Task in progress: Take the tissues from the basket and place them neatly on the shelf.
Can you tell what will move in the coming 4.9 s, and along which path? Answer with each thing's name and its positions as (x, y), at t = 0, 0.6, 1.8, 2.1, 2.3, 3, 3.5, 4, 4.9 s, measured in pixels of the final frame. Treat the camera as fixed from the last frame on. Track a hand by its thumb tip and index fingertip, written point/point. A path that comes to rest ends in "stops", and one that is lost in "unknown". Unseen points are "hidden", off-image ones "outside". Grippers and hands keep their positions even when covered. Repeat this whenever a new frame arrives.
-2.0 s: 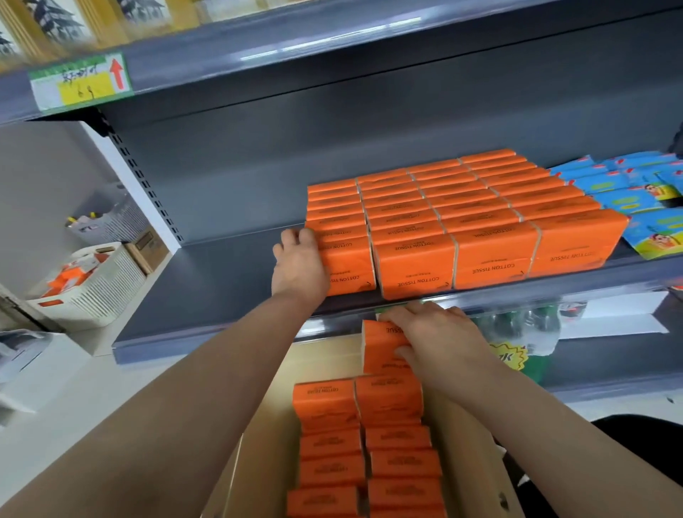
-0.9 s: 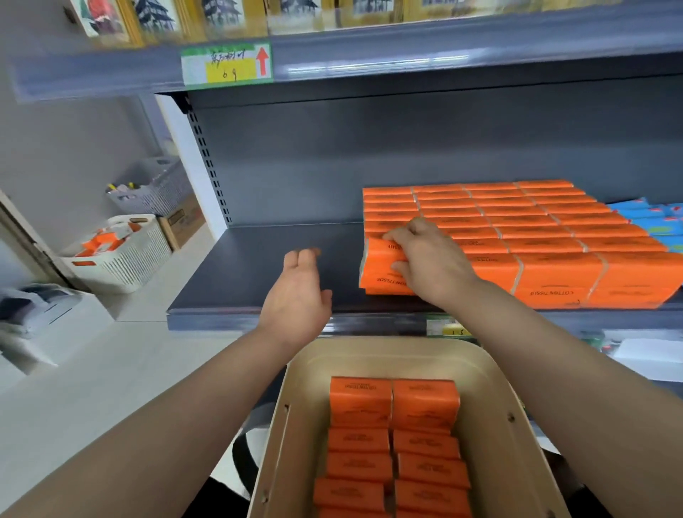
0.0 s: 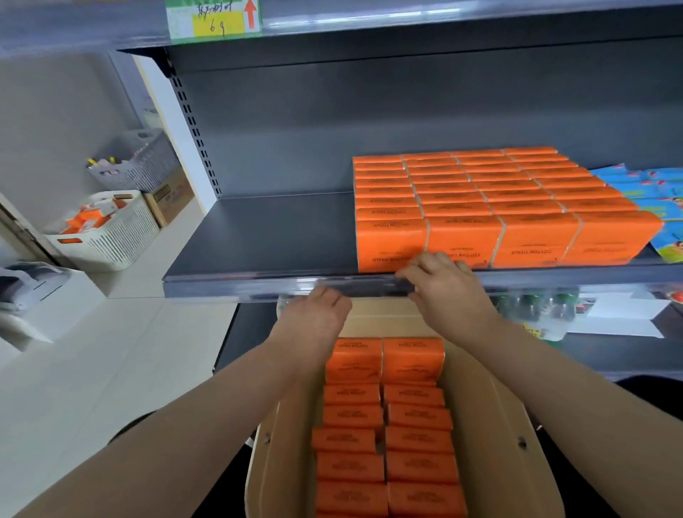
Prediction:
orange tissue pack: (355, 359) (355, 359) (364, 364) (363, 370) (358, 361) (253, 229) (265, 199) (288, 196) (335, 179)
orange tissue pack: (413, 359) (402, 357) (419, 410) (418, 410) (411, 398) (308, 210) (315, 169) (323, 172) (329, 161)
left hand: (328, 322)/(347, 300) (334, 391)/(347, 375) (351, 357)/(357, 344) (345, 366)/(352, 354) (346, 362)/(348, 347) (234, 225)/(227, 218) (246, 197)/(246, 186) (269, 194)/(274, 181) (310, 180)/(314, 158)
right hand: (419, 301)/(403, 278) (412, 359)/(398, 333) (437, 402)/(422, 387) (437, 401)/(423, 385) (431, 388)/(415, 373) (317, 202)/(311, 177) (327, 161)/(316, 150) (332, 161)/(321, 139) (373, 174)/(360, 165)

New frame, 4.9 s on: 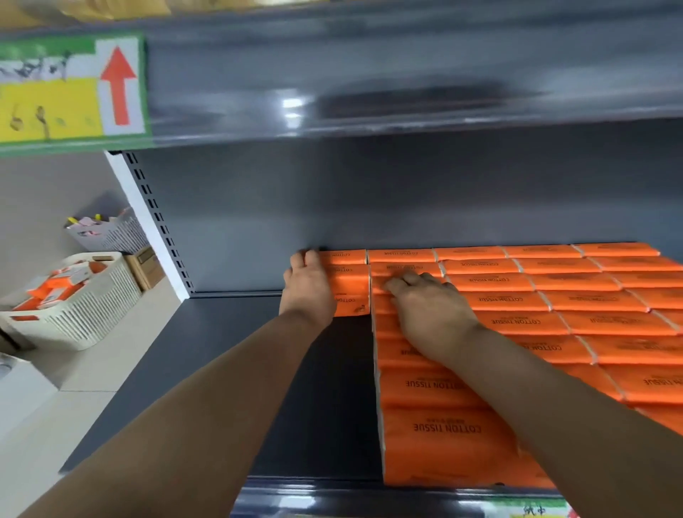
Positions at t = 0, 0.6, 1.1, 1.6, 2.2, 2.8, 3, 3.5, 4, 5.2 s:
orange tissue pack: (344, 290) (334, 273) stops
orange tissue pack: outside outside outside outside outside outside outside outside outside (313, 482)
orange tissue pack: outside outside outside outside outside outside outside outside outside (519, 392)
left hand: (309, 293)/(315, 258) (298, 425)/(311, 361) outside outside outside outside outside outside outside (277, 458)/(270, 400)
right hand: (402, 296)/(381, 277) (434, 443)/(415, 409) outside outside outside outside outside outside outside (623, 436)/(559, 341)

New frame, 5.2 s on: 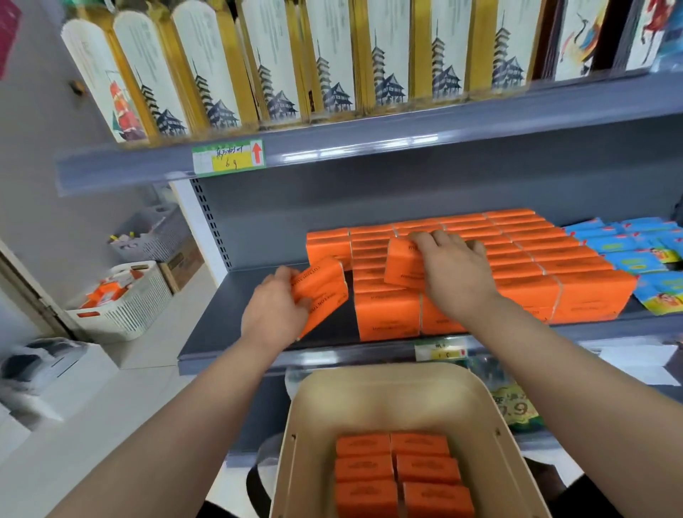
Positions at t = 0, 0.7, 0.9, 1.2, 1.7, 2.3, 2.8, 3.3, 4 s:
orange tissue pack: (319, 294) (331, 263) (334, 261) (335, 261) (327, 251) stops
orange tissue pack: (409, 264) (393, 257) (393, 258) (392, 258) (347, 231) (331, 275) (337, 273) (328, 271) (328, 271)
left hand: (304, 295)/(298, 276) (307, 258)/(318, 245) (312, 261)/(316, 245) (318, 268)/(307, 241) (286, 281)/(274, 252) (285, 281)/(280, 257) (310, 283)/(314, 253) (340, 303)/(338, 267) (359, 481)/(366, 458)
right hand: (437, 265)/(416, 234) (414, 240)/(389, 220) (416, 244)/(388, 221) (417, 242)/(389, 223) (359, 225)/(343, 200) (337, 262)/(323, 248) (353, 258)/(353, 253) (379, 295)/(375, 285) (432, 468)/(419, 456)

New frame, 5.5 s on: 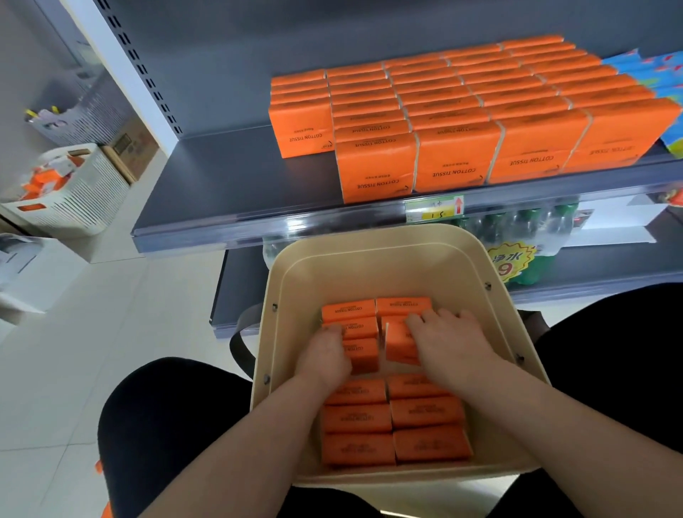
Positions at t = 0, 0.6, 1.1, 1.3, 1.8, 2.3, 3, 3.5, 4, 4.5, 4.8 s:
orange tissue pack: (357, 355) (359, 358) (361, 359) (364, 336) (328, 226) (284, 152) (311, 133) (294, 120) stops
orange tissue pack: (406, 341) (415, 363) (416, 363) (417, 355) (413, 239) (380, 90) (378, 99) (376, 94) (282, 135) (296, 154) (294, 149)
left hand: (340, 348)/(343, 329) (341, 349)/(346, 341) (344, 351)/(353, 339) (346, 342)/(347, 323) (296, 232)/(302, 199) (251, 142)/(254, 124) (283, 125)/(295, 101) (257, 172)/(256, 138) (213, 169)/(211, 133) (244, 174)/(246, 143) (250, 173)/(258, 141)
right hand: (421, 334)/(408, 315) (433, 354)/(414, 337) (432, 354)/(413, 336) (437, 350)/(415, 332) (448, 238)/(415, 197) (419, 84)/(382, 41) (420, 101)/(384, 57) (408, 79)/(372, 32) (293, 118)/(261, 93) (310, 138)/(285, 112) (321, 134)/(296, 105)

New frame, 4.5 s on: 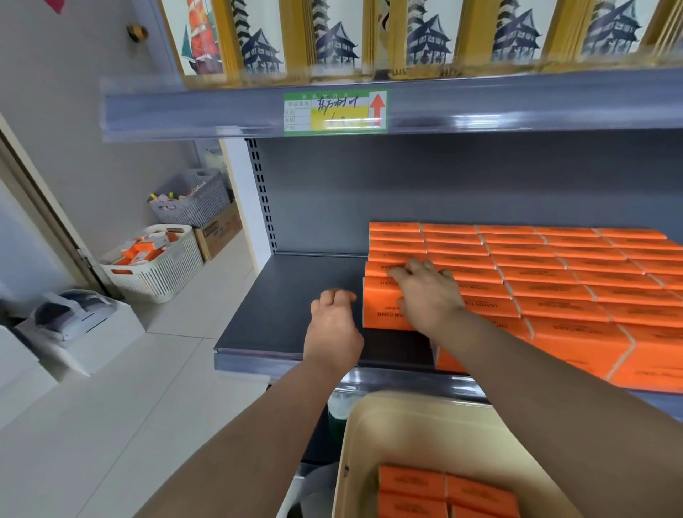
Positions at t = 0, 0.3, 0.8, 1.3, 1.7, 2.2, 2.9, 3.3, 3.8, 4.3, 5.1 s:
orange tissue pack: outside outside outside outside outside outside outside outside outside (457, 437) (422, 326)
orange tissue pack: outside outside outside outside outside outside outside outside outside (553, 470) (498, 452)
left hand: (342, 322)/(349, 291) (353, 329)/(366, 297) (402, 451)/(415, 421) outside outside outside outside outside outside (413, 415)/(419, 376) (383, 318)/(397, 293)
right hand: (411, 296)/(390, 267) (430, 304)/(408, 273) (508, 482)/(483, 463) outside outside outside outside outside outside (590, 473)/(546, 407) (519, 451)/(489, 400)

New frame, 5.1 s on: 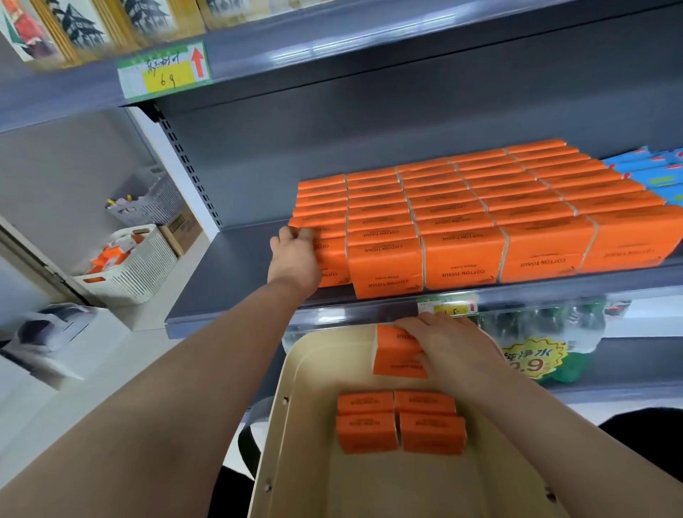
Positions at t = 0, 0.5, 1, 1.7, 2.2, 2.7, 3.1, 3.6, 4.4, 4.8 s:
orange tissue pack: (327, 261) (302, 252) stops
orange tissue pack: (401, 351) (343, 314) (309, 279) (314, 278) stops
orange tissue pack: (367, 431) (367, 431) (367, 431) (367, 431) (367, 431) (378, 430) (377, 430) (381, 437) (355, 384) (333, 377)
orange tissue pack: (432, 433) (432, 433) (432, 433) (432, 433) (432, 433) (421, 432) (425, 459) (424, 432) (405, 406) (380, 381)
left hand: (299, 261)/(313, 238) (248, 286)/(246, 243) (231, 286)/(224, 247) (300, 364)/(314, 336) (338, 387)/(347, 380) (353, 420)/(364, 402) (352, 422)/(362, 398) (363, 419)/(367, 415) (331, 391)/(326, 386) (304, 385)/(302, 382)
right hand: (415, 346)/(390, 311) (359, 312)/(333, 276) (322, 263)/(293, 247) (388, 372)/(365, 352) (406, 392)/(389, 377) (429, 439)/(416, 410) (434, 441)/(427, 425) (437, 426)/(429, 397) (419, 394)/(405, 373) (392, 372)/(374, 347)

